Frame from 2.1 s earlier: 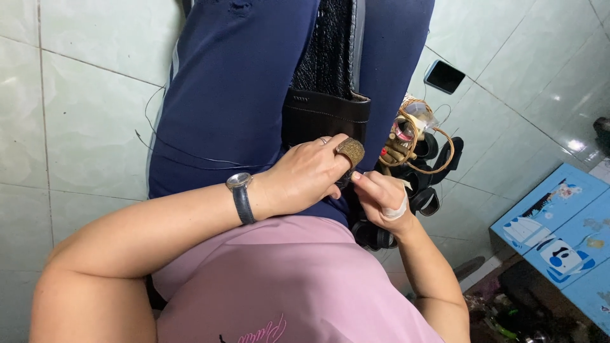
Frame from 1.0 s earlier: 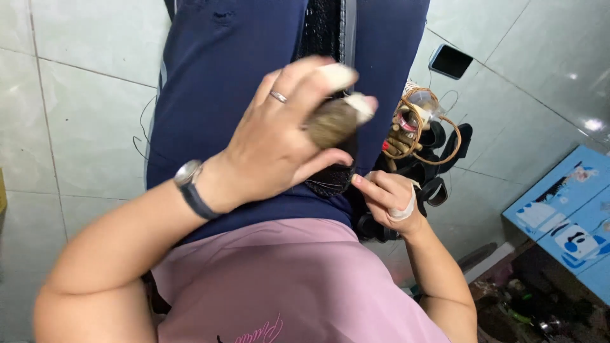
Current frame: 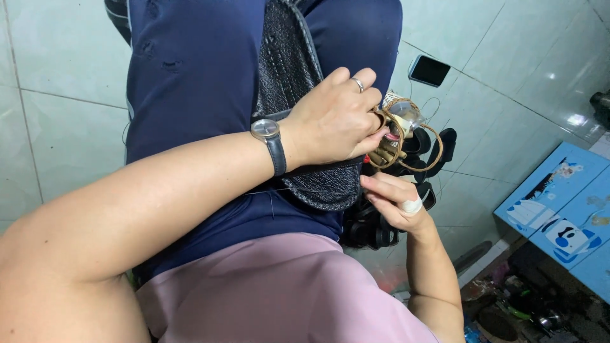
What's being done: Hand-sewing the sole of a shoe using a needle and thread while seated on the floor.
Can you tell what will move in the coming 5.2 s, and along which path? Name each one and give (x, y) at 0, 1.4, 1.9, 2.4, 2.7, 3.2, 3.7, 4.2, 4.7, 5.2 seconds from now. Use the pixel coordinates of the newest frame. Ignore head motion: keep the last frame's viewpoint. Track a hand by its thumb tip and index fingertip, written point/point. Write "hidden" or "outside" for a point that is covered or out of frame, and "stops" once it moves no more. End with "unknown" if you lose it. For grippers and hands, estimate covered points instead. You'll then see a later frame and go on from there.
black slide sandal with stitched sole: (300, 91) (306, 92) (308, 92) (305, 92) (300, 88) (320, 91) (327, 94) (323, 88) (326, 79) (324, 89)
wooden-handled sewing awl: hidden hidden hidden hidden hidden hidden (345, 196) (341, 187) (363, 197) (381, 205)
left hand: (385, 128)/(359, 124) (377, 144)/(359, 149) (377, 148)/(360, 150) (378, 152)/(359, 151) (377, 144)/(359, 144) (354, 190)/(330, 177) (301, 206)/(283, 200) (309, 186)/(313, 170) (345, 192)/(339, 168) (337, 199)/(331, 176)
right hand: (370, 195)/(358, 179) (344, 200)/(335, 191) (341, 199)/(332, 190) (332, 201)/(331, 191) (326, 196)/(327, 184) (331, 195)/(335, 183) (337, 191)/(341, 179) (330, 187)/(338, 174) (383, 209)/(377, 176) (406, 192)/(395, 190)

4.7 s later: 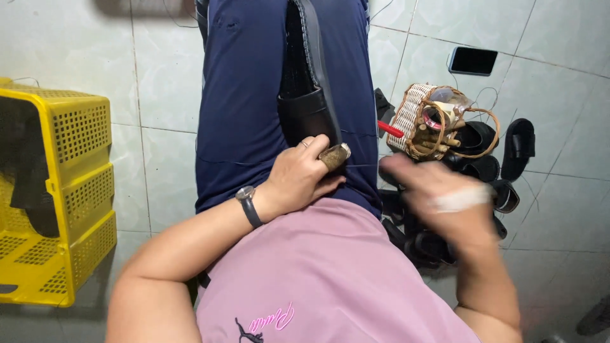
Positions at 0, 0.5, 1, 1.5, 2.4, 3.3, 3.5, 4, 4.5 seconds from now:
black slide sandal with stitched sole: (307, 91) (310, 99) (306, 100) (290, 105) (250, 116) (289, 91) (285, 105) (281, 126) (272, 133)
wooden-handled sewing awl: (373, 188) (399, 197) (414, 186) (307, 155) hidden hidden (313, 179) (309, 188) (294, 194)
left hand: (346, 181)/(337, 160) (345, 191)/(336, 170) (322, 207)/(325, 200) (196, 195)/(195, 147) (252, 207)/(228, 161) (284, 190)/(267, 130) (273, 191)/(257, 139) (279, 218)/(268, 159) (282, 228)/(272, 169)
right hand: (398, 198)/(377, 164) (423, 180)/(409, 179) (430, 176)/(428, 158) (298, 151)/(286, 143) (370, 113)/(369, 109) (390, 159)/(368, 136) (312, 186)/(286, 173) (303, 195)/(278, 188) (296, 203)/(271, 195)

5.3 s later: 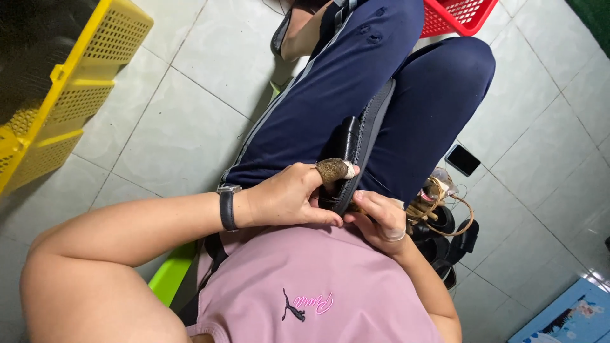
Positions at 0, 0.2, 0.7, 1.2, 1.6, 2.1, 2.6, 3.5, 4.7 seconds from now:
black slide sandal with stitched sole: (357, 145) (361, 145) (360, 143) (365, 146) (369, 150) (362, 149) (365, 147) (375, 139) (383, 139)
wooden-handled sewing awl: (356, 207) (356, 206) (355, 205) (366, 205) (368, 206) (365, 209) (369, 207) (388, 203) (384, 203)
left hand: (345, 230)/(340, 192) (342, 228)/(343, 188) (346, 233)/(338, 196) (306, 197)/(286, 190) (336, 201)/(343, 199) (324, 199)/(336, 178) (334, 203)/(356, 173) (354, 215)/(367, 173) (355, 212)/(373, 170)
right hand: (344, 214)/(351, 193) (349, 214)/(346, 194) (347, 209)/(346, 187) (352, 206)/(361, 187) (350, 207)/(361, 190) (362, 212)/(355, 194) (366, 212)/(355, 190) (375, 209)/(377, 182) (381, 209)/(378, 173)

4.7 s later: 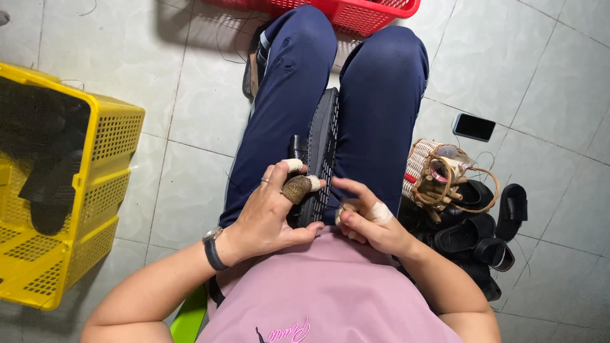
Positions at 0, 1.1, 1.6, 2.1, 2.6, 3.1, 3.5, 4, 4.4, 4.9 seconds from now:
black slide sandal with stitched sole: (318, 154) (315, 156) (316, 158) (314, 153) (329, 153) stops
wooden-handled sewing awl: (347, 210) (370, 217) (374, 218) (377, 219) (379, 219) (391, 244) (398, 213) (393, 211) (402, 245) (428, 210)
left hand: (321, 228)/(321, 184) (317, 224)/(318, 179) (318, 225)/(320, 188) (334, 227)/(330, 171) (355, 226)/(353, 166) (355, 225)/(356, 174) (352, 224)/(349, 184) (348, 217)/(349, 178) (347, 218)/(350, 177) (346, 224)/(349, 182)
right hand: (346, 216)/(331, 184) (361, 221)/(356, 184) (341, 207)/(323, 213) (559, 208)/(561, 196) (361, 222)/(359, 216) (373, 250)/(366, 251) (382, 214)/(369, 211) (366, 213)/(366, 207) (384, 255)/(377, 253) (425, 211)/(409, 217)

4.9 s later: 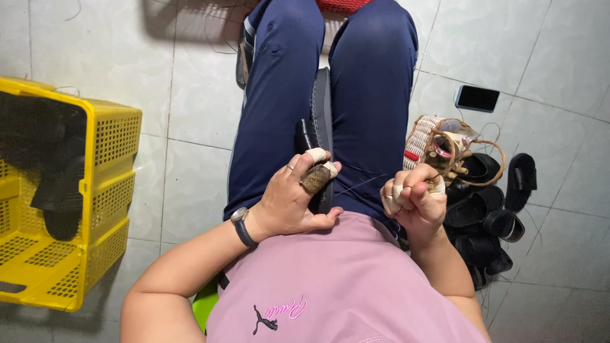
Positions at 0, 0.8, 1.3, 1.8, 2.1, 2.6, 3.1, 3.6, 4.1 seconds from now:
black slide sandal with stitched sole: (317, 138) (391, 125) (408, 127) (418, 126) (418, 127) (419, 124) (402, 120) outside outside
wooden-handled sewing awl: (426, 187) (397, 183) (463, 143) (465, 138) (465, 136) (470, 150) (449, 148) (530, 202) (483, 184)
left hand: (342, 208)/(341, 165) (345, 202)/(354, 149) (306, 97)/(312, 78) (314, 106)/(323, 84) (310, 107)/(320, 86) (285, 105)/(296, 80) (281, 95)/(289, 69) (281, 77)/(290, 53) (285, 82)/(293, 64)
right hand: (423, 187)/(408, 195) (369, 177)/(385, 144) (446, 143)/(440, 127) (471, 144)/(444, 132) (480, 147)/(451, 131) (477, 138)/(437, 121) (426, 144)/(428, 121) (526, 183)/(536, 178) (485, 175)/(484, 175)

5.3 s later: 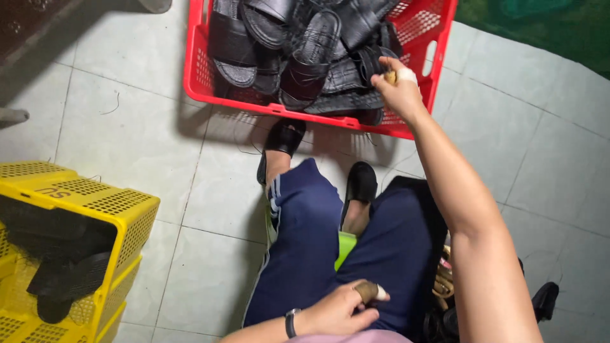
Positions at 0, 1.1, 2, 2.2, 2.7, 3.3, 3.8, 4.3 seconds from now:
wooden-handled sewing awl: (391, 77) outside (415, 314) outside (403, 289) (435, 304) (416, 335) hidden
black slide sandal: (370, 63) (561, 279) (377, 324) (373, 328) (371, 330) (383, 327) outside (366, 329)
left hand: (371, 314)/(386, 300) outside/(400, 336) (396, 315)/(402, 288) (389, 299)/(393, 292) (383, 286)/(375, 268) (402, 285)/(415, 269) (350, 292)/(332, 298) (134, 274)/(79, 293)
right hand: (375, 81)/(382, 61) (578, 304)/outside (394, 309)/(397, 306) outside/(395, 322) (384, 280)/(384, 265) (407, 293)/(408, 282) (389, 322)/(389, 313) (402, 300)/(395, 275)

